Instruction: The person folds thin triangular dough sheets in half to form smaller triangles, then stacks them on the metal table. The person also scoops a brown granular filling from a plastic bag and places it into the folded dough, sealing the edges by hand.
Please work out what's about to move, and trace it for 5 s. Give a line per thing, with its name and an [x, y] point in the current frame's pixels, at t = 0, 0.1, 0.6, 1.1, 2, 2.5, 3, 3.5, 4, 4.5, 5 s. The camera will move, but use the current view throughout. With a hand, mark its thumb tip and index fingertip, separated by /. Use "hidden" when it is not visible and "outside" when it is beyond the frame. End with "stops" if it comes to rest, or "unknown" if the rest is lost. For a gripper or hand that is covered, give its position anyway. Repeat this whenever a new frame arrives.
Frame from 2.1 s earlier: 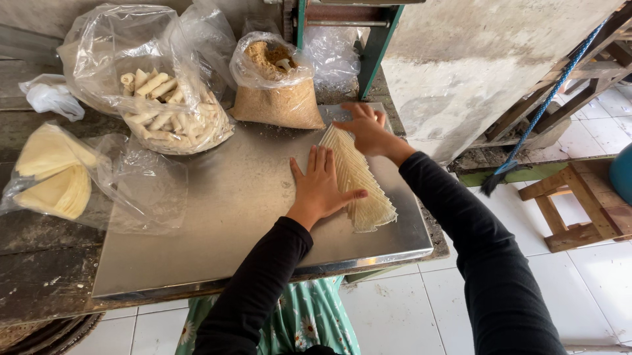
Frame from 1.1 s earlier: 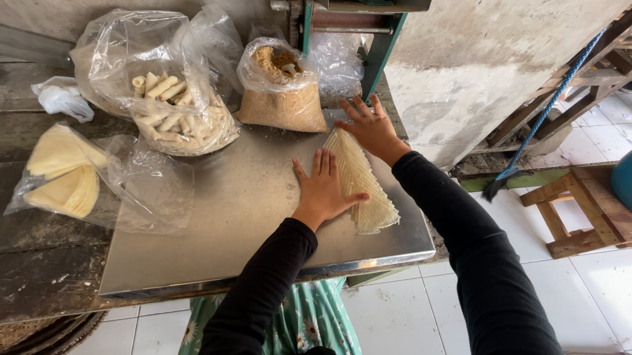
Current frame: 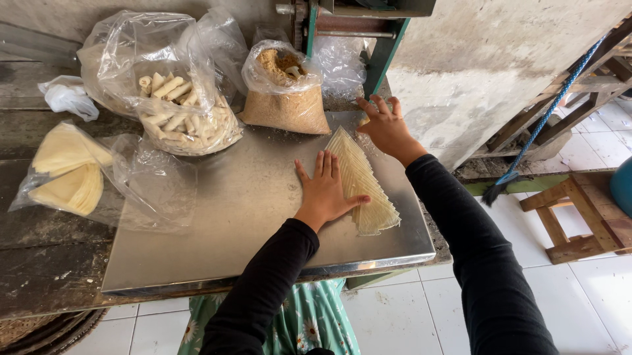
thin triangular dough sheet: [377, 214] [377, 214] [377, 214] [377, 214] [377, 214] [377, 214] [371, 220] [380, 184] [357, 166] [271, 170] [271, 173]
left hand: [371, 202]/[331, 155] [370, 202]/[331, 155] [371, 202]/[331, 155] [371, 202]/[331, 154] [359, 232]/[363, 228] [362, 232]/[358, 232] [366, 214]/[363, 215] [354, 229]/[360, 222] [344, 237]/[352, 229] [243, 173]/[245, 164] [259, 178]/[249, 178]
right hand: [368, 131]/[358, 134] [371, 126]/[356, 127] [364, 134]/[344, 136] [356, 129]/[347, 123] [402, 216]/[370, 221] [412, 224]/[403, 216] [374, 217]/[375, 212] [388, 177]/[384, 169] [353, 158]/[350, 149] [268, 190]/[264, 174] [297, 66]/[289, 43]

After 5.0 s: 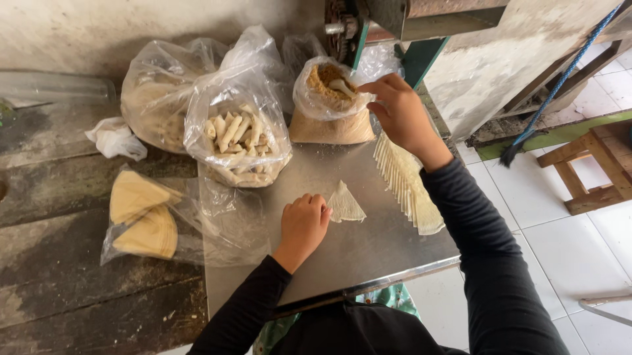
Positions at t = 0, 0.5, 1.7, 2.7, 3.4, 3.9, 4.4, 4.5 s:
small cream plastic spoon: [343, 88] [332, 82] [360, 85] [350, 212] [343, 212] [355, 196] [341, 89] [341, 89]
right hand: [370, 107]/[363, 88] [337, 83]/[334, 76] [393, 76]/[382, 77] [373, 222]/[363, 215] [363, 221]/[352, 215] [376, 208]/[371, 206] [346, 110]/[352, 77] [347, 140]/[352, 111]

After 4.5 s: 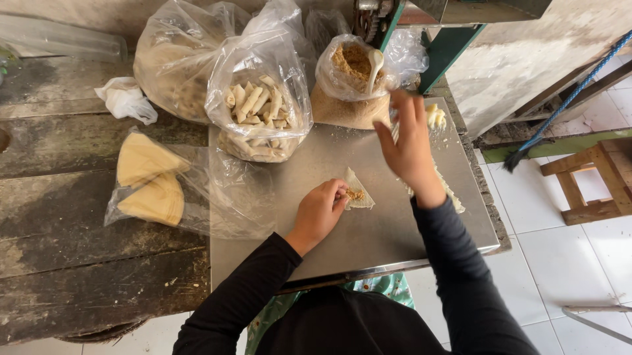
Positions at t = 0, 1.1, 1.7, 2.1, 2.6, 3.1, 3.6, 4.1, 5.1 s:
left hand: [346, 198]/[344, 187] [350, 207]/[349, 197] [345, 199]/[347, 199] [347, 196]/[348, 194] [350, 187]/[346, 188] [345, 195]/[342, 195] [350, 187]/[342, 186] [347, 190]/[344, 191] [350, 189]/[345, 184]
right hand: [378, 124]/[389, 94] [359, 203]/[365, 184] [360, 202]/[358, 188] [357, 202]/[356, 193] [354, 192]/[362, 189] [360, 199]/[360, 193] [356, 187]/[361, 185] stops

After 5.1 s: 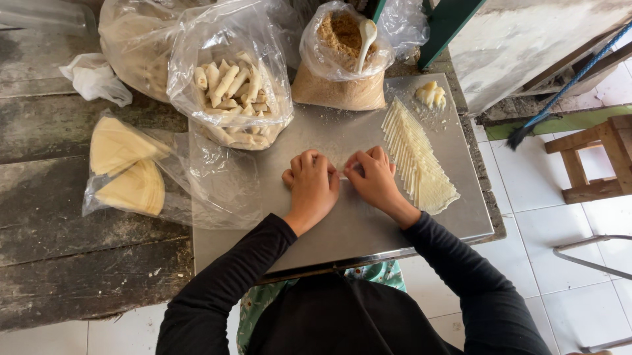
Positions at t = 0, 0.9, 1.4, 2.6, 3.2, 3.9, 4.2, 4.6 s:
thin triangular dough sheet: [342, 175] [349, 154] [217, 55] hidden hidden hidden hidden hidden
thin triangular dough sheet: [436, 193] [436, 193] [436, 193] [346, 163] [343, 178] stops
left hand: [336, 177]/[330, 172] [350, 152]/[343, 153] [215, 53]/[200, 48] [323, 172]/[321, 165] [330, 181]/[322, 180] [331, 86]/[336, 75] [328, 95]/[334, 82] [333, 180]/[317, 168]
right hand: [347, 173]/[351, 168] [409, 158]/[409, 158] [432, 208]/[433, 197] [346, 178]/[343, 171] [345, 82]/[347, 56] [403, 15]/[399, 22] [405, 14]/[397, 24] [401, 18]/[391, 27]

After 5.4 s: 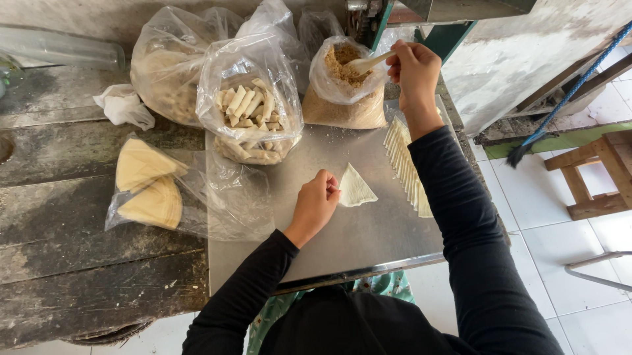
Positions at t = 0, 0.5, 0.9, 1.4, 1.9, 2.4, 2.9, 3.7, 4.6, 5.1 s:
small cream plastic spoon: [369, 62] [400, 88] [368, 183] [362, 195] [378, 186] [370, 61] [357, 73] stops
left hand: [340, 191]/[334, 185] [337, 195]/[330, 186] [338, 197]/[332, 186] [338, 197]/[331, 185] [338, 195]/[331, 185] [338, 197]/[334, 185] [346, 198]/[345, 195] [347, 201]/[344, 195] [345, 188]/[342, 188] [343, 194]/[339, 194]
right hand: [401, 42]/[393, 49] [440, 74]/[430, 78] [400, 172]/[392, 174] [392, 203]/[388, 199] [407, 198]/[403, 193] [397, 78]/[395, 73] [372, 179]/[378, 171] [356, 202]/[354, 191] [348, 190]/[352, 186] [359, 193]/[357, 189]

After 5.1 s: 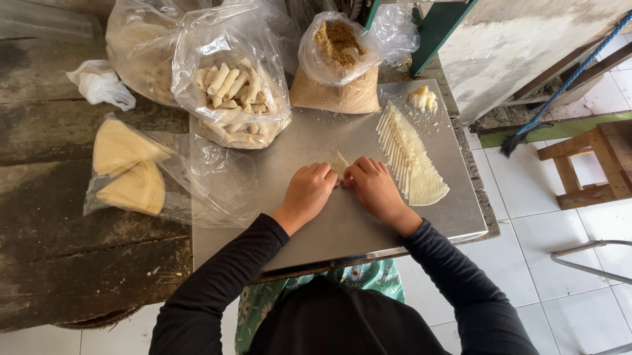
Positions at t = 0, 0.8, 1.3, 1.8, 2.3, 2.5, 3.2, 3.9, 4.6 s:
thin triangular dough sheet: [340, 171] [339, 173] [337, 173] [337, 170] [344, 158] [308, 106] hidden hidden hidden
thin triangular dough sheet: [427, 185] [427, 185] [427, 185] [427, 185] [427, 185] [427, 185] [425, 185] [415, 143] [350, 165]
left hand: [334, 182]/[330, 182] [337, 176]/[333, 177] [333, 177]/[332, 176] [326, 160]/[327, 149] [343, 161]/[333, 156] [299, 122]/[283, 120] [411, 195]/[411, 192] [363, 167]/[366, 157] [339, 172]/[333, 153]
right hand: [350, 181]/[348, 177] [347, 179]/[347, 173] [347, 177]/[346, 170] [340, 158]/[346, 151] [389, 150]/[392, 151] [454, 158]/[451, 150] [426, 202]/[426, 194] [411, 129]/[408, 124] [357, 65]/[350, 52]

